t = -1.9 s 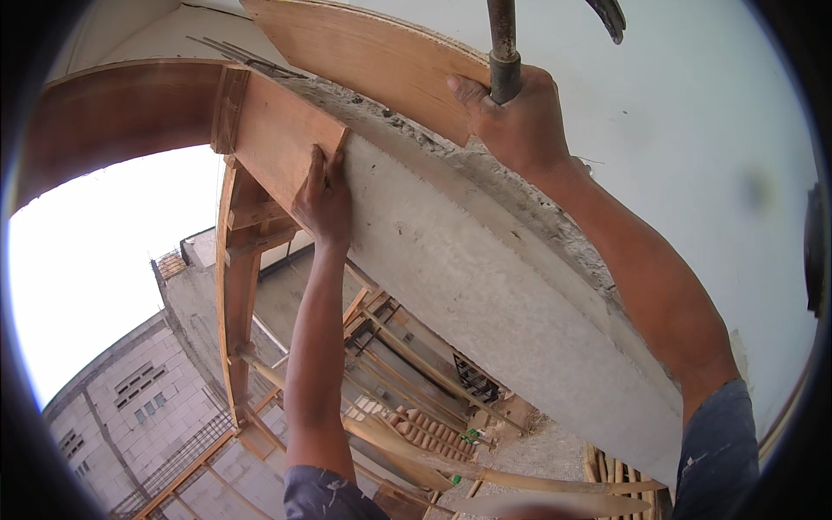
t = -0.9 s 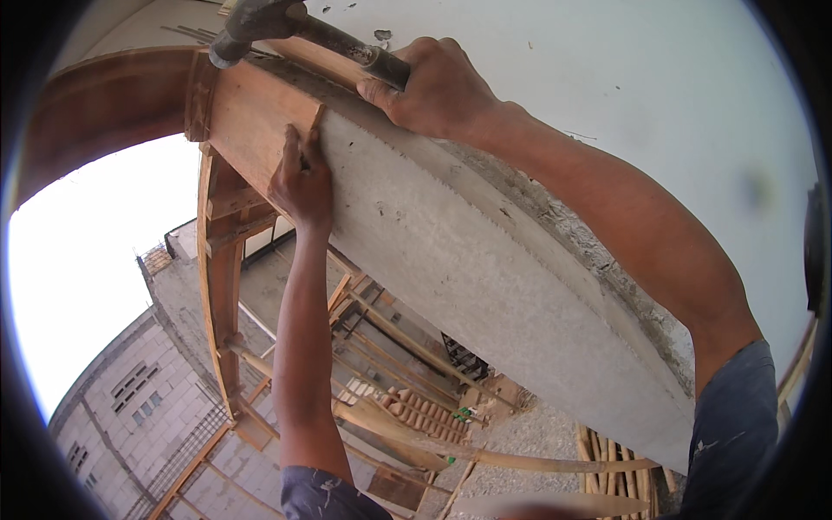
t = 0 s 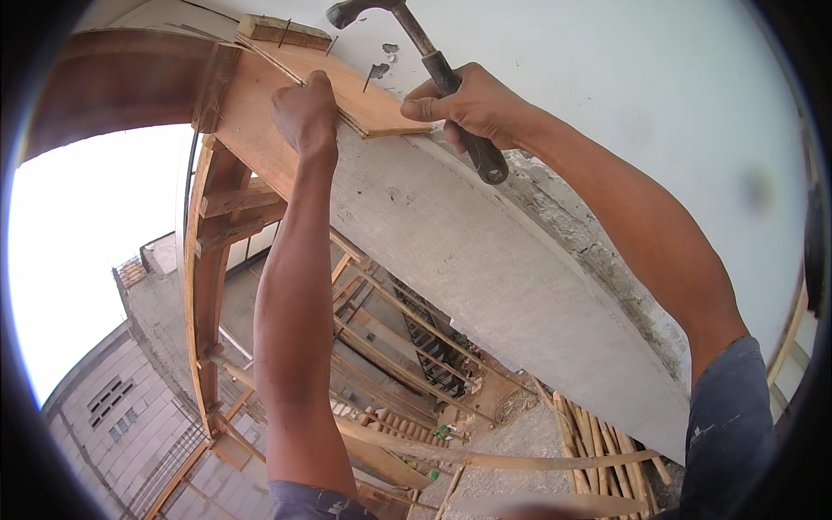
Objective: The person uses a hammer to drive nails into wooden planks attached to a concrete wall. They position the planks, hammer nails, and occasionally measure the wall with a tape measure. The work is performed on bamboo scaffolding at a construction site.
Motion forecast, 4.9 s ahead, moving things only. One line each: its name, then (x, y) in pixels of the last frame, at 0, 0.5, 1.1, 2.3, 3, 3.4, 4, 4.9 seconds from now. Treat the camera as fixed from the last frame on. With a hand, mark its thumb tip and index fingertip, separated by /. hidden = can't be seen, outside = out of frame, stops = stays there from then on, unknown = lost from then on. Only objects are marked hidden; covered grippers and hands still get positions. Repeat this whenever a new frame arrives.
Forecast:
claw hammer: (424, 47) (479, 93) (452, 115) (458, 122) (457, 123) (454, 131) (489, 130) (438, 97)
plywood board with nails and end batten: (331, 82) (217, 154) (248, 171) (249, 168) (249, 165) (252, 161) (234, 137) (275, 50)
left hand: (318, 76)/(318, 102) (194, 181)/(214, 187) (240, 219)/(254, 220) (239, 218)/(253, 216) (237, 216)/(249, 213) (240, 212)/(251, 209) (199, 180)/(219, 179) (253, 62)/(256, 102)
right hand: (411, 118)/(431, 114) (487, 130)/(500, 130) (470, 140)/(492, 148) (466, 132)/(490, 145) (463, 132)/(488, 140) (461, 136)/(490, 148) (491, 151)/(514, 173) (440, 122)/(461, 138)

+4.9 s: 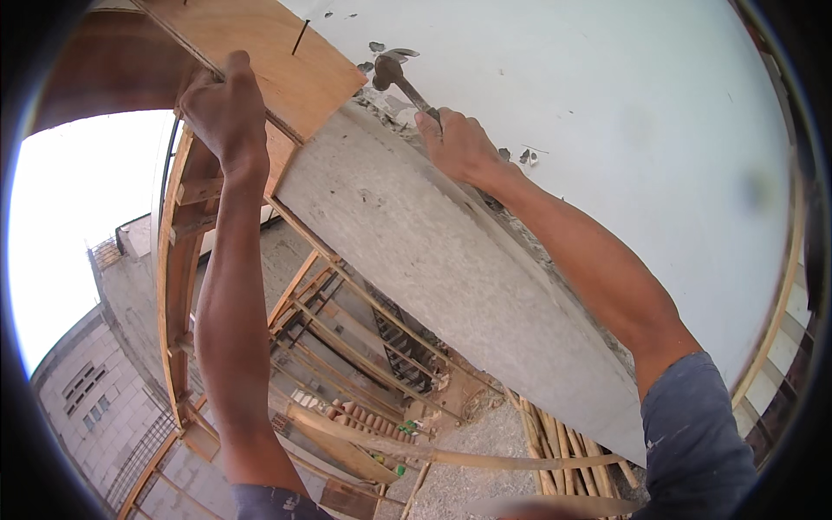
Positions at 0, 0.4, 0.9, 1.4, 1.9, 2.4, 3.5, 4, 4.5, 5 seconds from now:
claw hammer: (419, 100) (408, 98) (414, 114) (397, 91) (386, 48) (490, 100) (531, 204) (450, 104) (437, 128) (441, 137)
plywood board with nails and end batten: (260, 45) (240, 52) (220, 65) (219, 80) (211, 74) (289, 40) (324, 89) (329, 85) (324, 87) (317, 87)
left hand: (237, 57)/(237, 97) (219, 66)/(222, 104) (194, 81)/(198, 117) (194, 93)/(203, 122) (185, 94)/(193, 125) (264, 48)/(264, 82) (307, 81)/(300, 104) (309, 80)/(303, 101) (304, 80)/(303, 96) (308, 88)/(296, 90)
right hand: (418, 126)/(438, 142) (409, 116)/(435, 129) (412, 120)/(443, 137) (404, 107)/(429, 129) (382, 81)/(404, 100) (480, 112)/(500, 152) (533, 226)/(532, 234) (448, 125)/(452, 151) (440, 136)/(450, 165) (444, 149)/(452, 167)

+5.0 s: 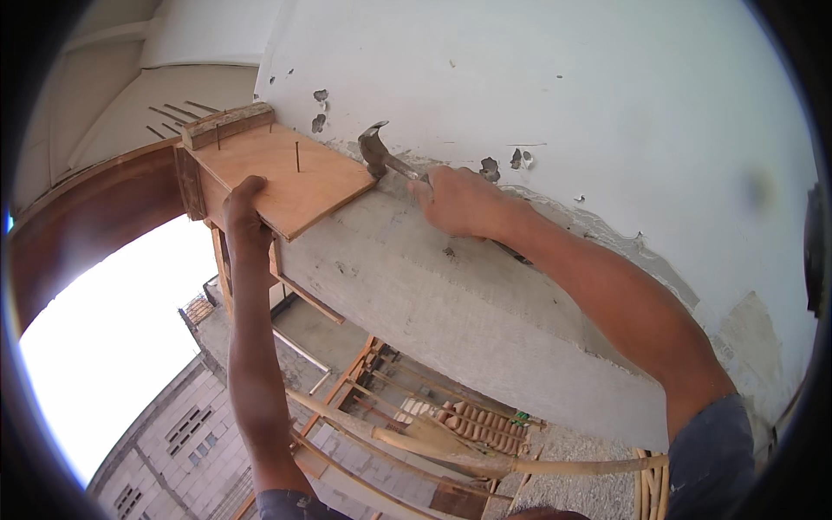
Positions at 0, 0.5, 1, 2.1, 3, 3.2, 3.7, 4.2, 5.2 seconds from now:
claw hammer: (408, 172) (403, 175) (421, 172) (408, 174) (422, 166) (432, 154) (425, 161) (431, 161) (349, 166)
plywood board with nails and end batten: (276, 166) (277, 169) (272, 163) (230, 255) (254, 157) (253, 157) (270, 168) stops
left hand: (262, 177)/(263, 174) (256, 174)/(258, 169) (255, 164)/(263, 171) (210, 276)/(224, 267) (221, 160)/(235, 165) (227, 154)/(237, 161) (253, 165)/(263, 174) (251, 170)/(261, 182) (250, 160)/(259, 176)
right hand: (411, 188)/(437, 199) (422, 201)/(446, 199) (432, 190)/(459, 184) (399, 183)/(440, 170) (426, 187)/(461, 180) (429, 173)/(466, 182) (426, 179)/(459, 187) (432, 179)/(465, 188) (356, 190)/(405, 197)

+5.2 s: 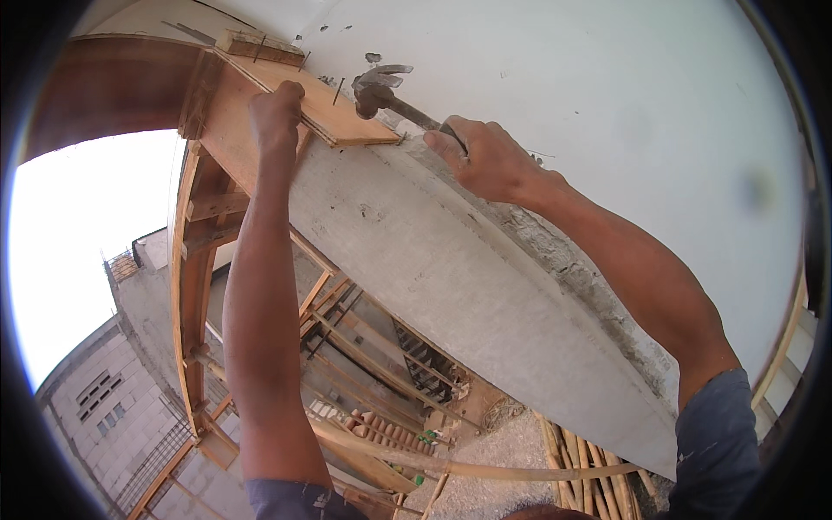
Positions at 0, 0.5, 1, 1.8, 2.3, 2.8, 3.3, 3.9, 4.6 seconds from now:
claw hammer: (417, 117) (496, 146) (482, 128) outside (273, 8) (301, 17) (304, 31) outside (356, 77)
plywood board with nails and end batten: (312, 99) (314, 102) (326, 98) (298, 80) (300, 77) (308, 72) (300, 81) (176, 252) (244, 264)
left hand: (296, 85)/(295, 104) (300, 95)/(298, 114) (312, 93)/(311, 111) (337, 89)/(331, 99) (340, 85)/(331, 99) (365, 94)/(361, 103) (362, 110)/(363, 116) (219, 339)/(224, 326) (295, 341)/(299, 336)
right hand: (422, 138)/(452, 161) (497, 166)/(513, 195) (490, 150)/(497, 161) (283, 26)/(310, 11) (318, 28)/(345, 21) (337, 35)/(363, 37) (333, 47)/(365, 54) (354, 47)/(373, 50) (363, 88)/(387, 84)

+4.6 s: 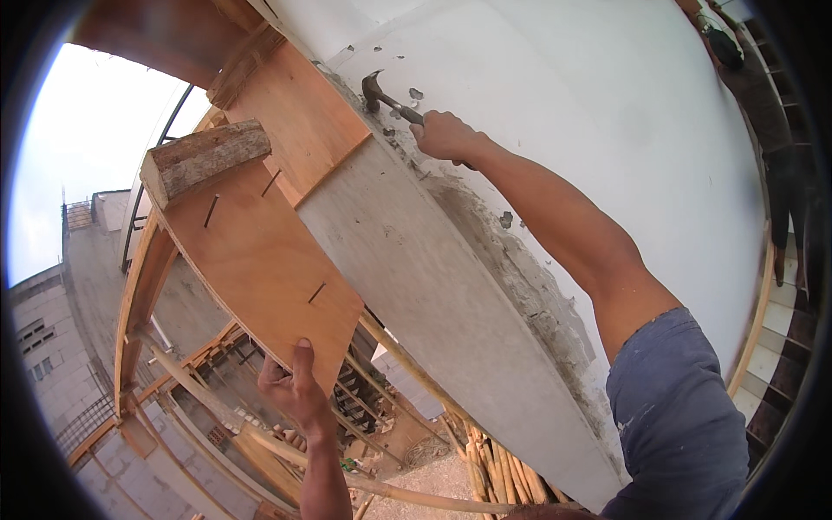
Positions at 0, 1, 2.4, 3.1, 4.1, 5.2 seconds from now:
claw hammer: (398, 107) (398, 113) (428, 16) (383, 112) (391, 42) (376, 63)
left hand: (299, 341)/(299, 337) (286, 334)/(279, 325) (269, 330)/(261, 318) stops
right hand: (403, 120)/(421, 122) (404, 130)/(425, 140) (412, 21)/(409, 43) (396, 106)/(413, 129) (388, 81)/(404, 102) (386, 78)/(404, 93)

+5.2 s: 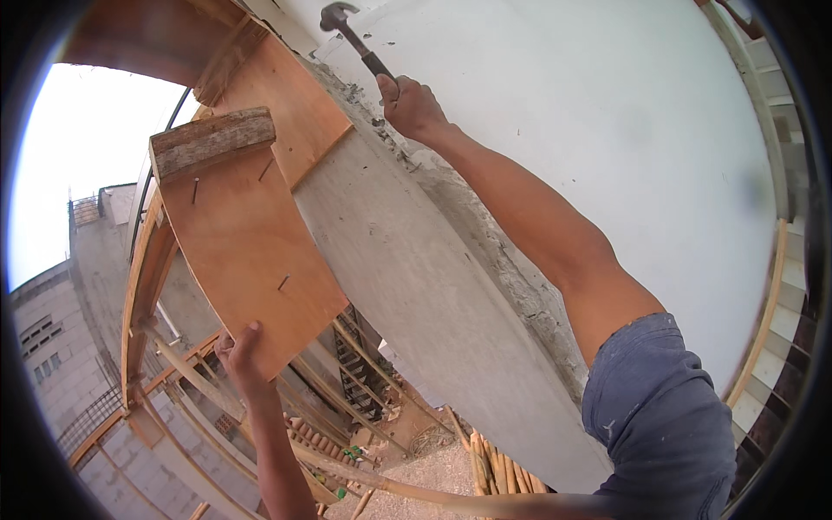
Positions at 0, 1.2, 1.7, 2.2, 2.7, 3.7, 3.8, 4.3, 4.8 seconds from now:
claw hammer: (363, 51) (359, 86) (365, 94) (367, 100) (372, 97) (345, 54) (342, 51) (428, 130) (417, 139)
right hand: (373, 67)/(395, 81) (381, 95)/(401, 120) (380, 86)/(397, 116) (379, 78)/(398, 104) (384, 76)/(403, 109) (356, 18)/(360, 43) (354, 56)/(370, 80) (451, 145)/(470, 186) (441, 153)/(467, 189)

